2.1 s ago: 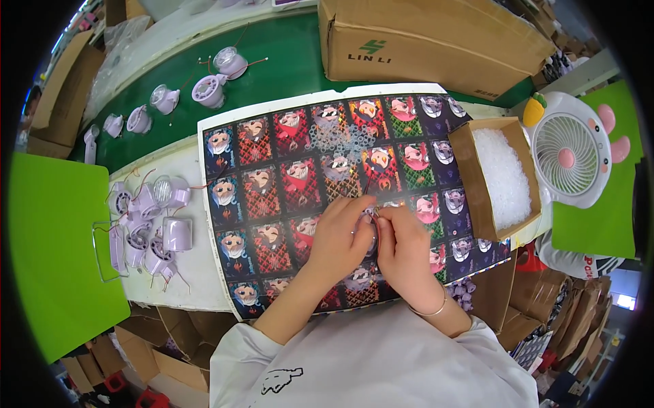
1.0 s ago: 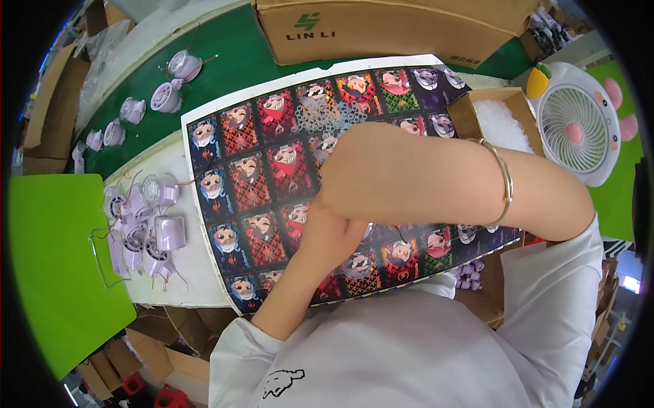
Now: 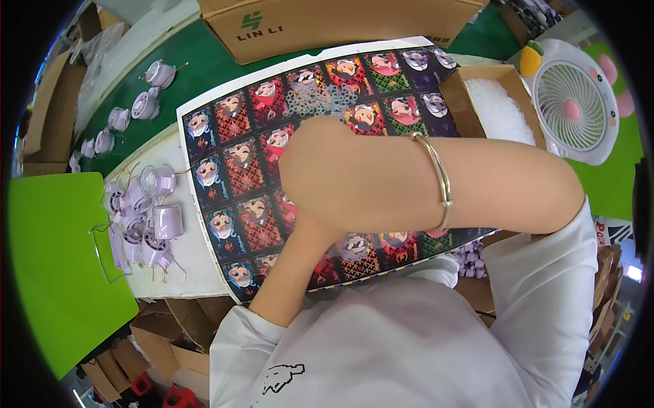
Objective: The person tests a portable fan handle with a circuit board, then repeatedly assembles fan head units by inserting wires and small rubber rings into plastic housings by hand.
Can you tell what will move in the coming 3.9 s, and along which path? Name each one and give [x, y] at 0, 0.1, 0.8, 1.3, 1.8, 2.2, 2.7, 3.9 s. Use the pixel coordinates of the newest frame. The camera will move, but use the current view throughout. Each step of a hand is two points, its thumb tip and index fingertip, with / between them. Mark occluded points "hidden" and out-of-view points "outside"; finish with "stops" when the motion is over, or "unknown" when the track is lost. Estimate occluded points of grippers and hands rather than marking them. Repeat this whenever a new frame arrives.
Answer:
lilac fan head with wires: hidden hidden [355, 200] [346, 195] [336, 195] [334, 197] [332, 195] [353, 184]
left hand: [356, 181]/[360, 165] [354, 176]/[357, 161] [346, 183]/[356, 166] [317, 192]/[318, 171] [298, 194]/[295, 182] [316, 211]/[271, 187] [319, 202]/[326, 193] [344, 188]/[353, 173]
right hand: [349, 203]/[350, 195] [342, 194]/[342, 187] [402, 176]/[392, 162] [359, 216]/[357, 171] [359, 214]/[348, 173] [360, 209]/[351, 170] [616, 248]/[619, 253] [608, 217]/[612, 218]

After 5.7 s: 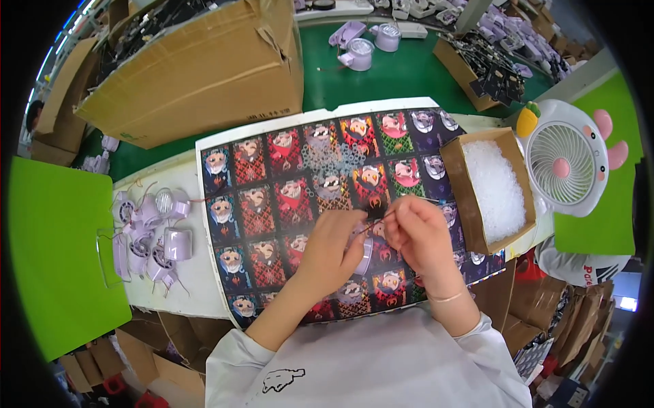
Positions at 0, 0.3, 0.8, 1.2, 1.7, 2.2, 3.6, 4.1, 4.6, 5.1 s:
lilac fan head with wires: [361, 250] [361, 257] [366, 254] [366, 253] [364, 252] [365, 250] [268, 107] stops
lilac fan head with wires: [386, 37] [386, 37] [386, 37] [386, 37] [386, 37] [386, 37] [386, 37] [386, 37] [268, 16] [278, 139]
lilac fan head with wires: [358, 54] [358, 54] [358, 54] [358, 54] [358, 54] [358, 54] [243, 78] [245, 73] [247, 68] hidden
thin metal pick with blue tip: [433, 201] [433, 201] [410, 199] [391, 225] [368, 240] [366, 232] [404, 196] [402, 195] [408, 186] hidden
left hand: [358, 243]/[362, 220] [352, 245]/[359, 217] [350, 243]/[361, 216] [352, 242]/[360, 212] [353, 241]/[361, 212] [354, 240]/[360, 213] [286, 63]/[275, 55] [264, 60]/[253, 50] [265, 63]/[257, 41] [262, 179]/[266, 121]
right hand: [392, 214]/[385, 221] [368, 240]/[359, 231] [409, 206]/[414, 195] [393, 228]/[396, 221] [371, 246]/[376, 242] [373, 239]/[372, 235] [408, 210]/[405, 200] [408, 210]/[406, 200] [409, 208]/[408, 196] [405, 175]/[408, 142]

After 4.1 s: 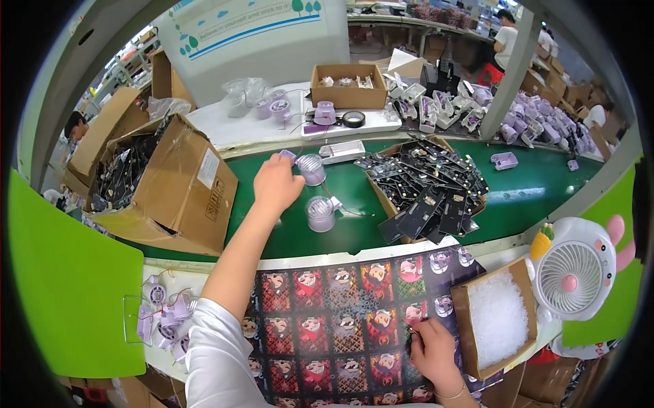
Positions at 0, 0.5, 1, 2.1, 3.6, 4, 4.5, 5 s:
lilac fan head with wires: [312, 169] [299, 169] [306, 307] [395, 377] [386, 368] [390, 372] [391, 363] [354, 364]
thin metal pick with blue tip: [412, 328] [418, 321] hidden hidden hidden hidden hidden [441, 311]
white fan handle shell: [342, 152] [342, 152] [342, 152] [298, 155] hidden hidden hidden hidden
shallow cardboard box of circuit boards: [426, 190] [426, 190] [426, 190] [426, 190] [426, 190] [316, 193] [253, 238] [253, 238]
left hand: [297, 179]/[287, 166] [299, 180]/[292, 153] [288, 324]/[294, 284] [371, 387]/[400, 368] [374, 382]/[392, 367] [372, 382]/[398, 365] [372, 374]/[396, 353] [341, 377]/[351, 356]
right hand: [417, 337]/[415, 330] [418, 336]/[418, 326] [410, 328]/[416, 304] [315, 165]/[314, 151] [402, 142]/[410, 148] [394, 176]/[390, 186] [379, 207]/[374, 200] [353, 385]/[362, 352]

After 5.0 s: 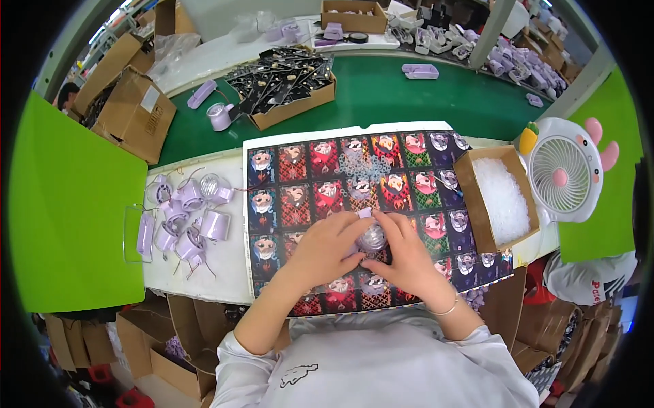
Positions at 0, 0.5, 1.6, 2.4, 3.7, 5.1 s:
lilac fan head with wires: [370, 236] [376, 239] hidden hidden [342, 239] [383, 244]
left hand: [356, 255]/[367, 222] [294, 218]/[296, 199] [381, 261]/[384, 241] [390, 257]/[399, 238] [399, 262]/[397, 244] [382, 246]/[383, 229]
right hand: [370, 263]/[378, 215] [382, 262]/[384, 226] [388, 245]/[389, 235] [411, 252]/[413, 240] [414, 249]/[404, 236] [417, 221]/[405, 225]

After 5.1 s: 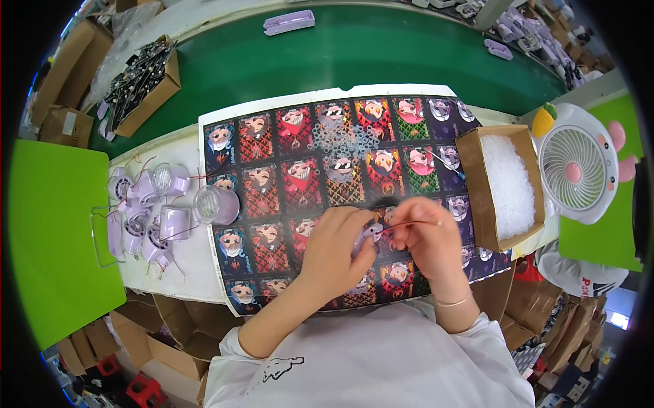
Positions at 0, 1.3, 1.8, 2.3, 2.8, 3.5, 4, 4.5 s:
lilac fan head with wires: [368, 240] [369, 256] [374, 248] [375, 245] [374, 246] [361, 251] hidden hidden
thin metal pick with blue tip: [449, 165] hidden [385, 233] [382, 232] [423, 195] [434, 145] stops
left hand: [366, 240]/[368, 219] [358, 251]/[377, 227] [362, 240]/[377, 214] [368, 233]/[376, 211] [365, 237]/[374, 215] [366, 276]/[377, 264] [389, 265]/[391, 253] [397, 276]/[404, 260]
right hand: [409, 214]/[395, 218] [436, 175]/[439, 174] [391, 248]/[389, 240] [391, 239]/[386, 229] [405, 234]/[413, 213] [336, 183]/[332, 175] [406, 265]/[403, 256] [421, 273]/[422, 260]

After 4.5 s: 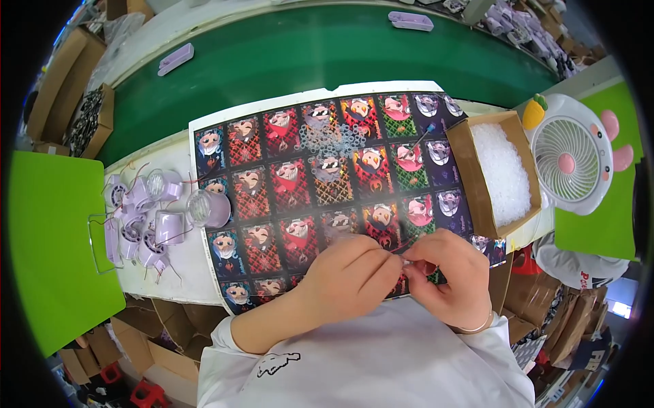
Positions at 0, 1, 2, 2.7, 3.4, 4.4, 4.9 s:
lilac fan head with wires: hidden [393, 249] [397, 247] [350, 139] [215, 83] stops
lilac fan head with wires: [208, 208] [208, 208] [208, 208] [208, 208] [207, 204] [315, 263] hidden
thin metal pick with blue tip: [421, 138] [421, 138] [398, 223] [441, 185] [443, 203] stops
left hand: [387, 273]/[394, 257] [379, 236]/[386, 217] [378, 233]/[390, 211] [334, 134]/[338, 113] [234, 203]/[215, 193] [303, 243]/[302, 223] [355, 262]/[358, 251]
right hand: [411, 270]/[411, 257] [398, 228]/[394, 222] [397, 237]/[399, 230] [439, 197]/[438, 189] [322, 188]/[320, 182] [334, 276]/[335, 265] [367, 266]/[373, 258]

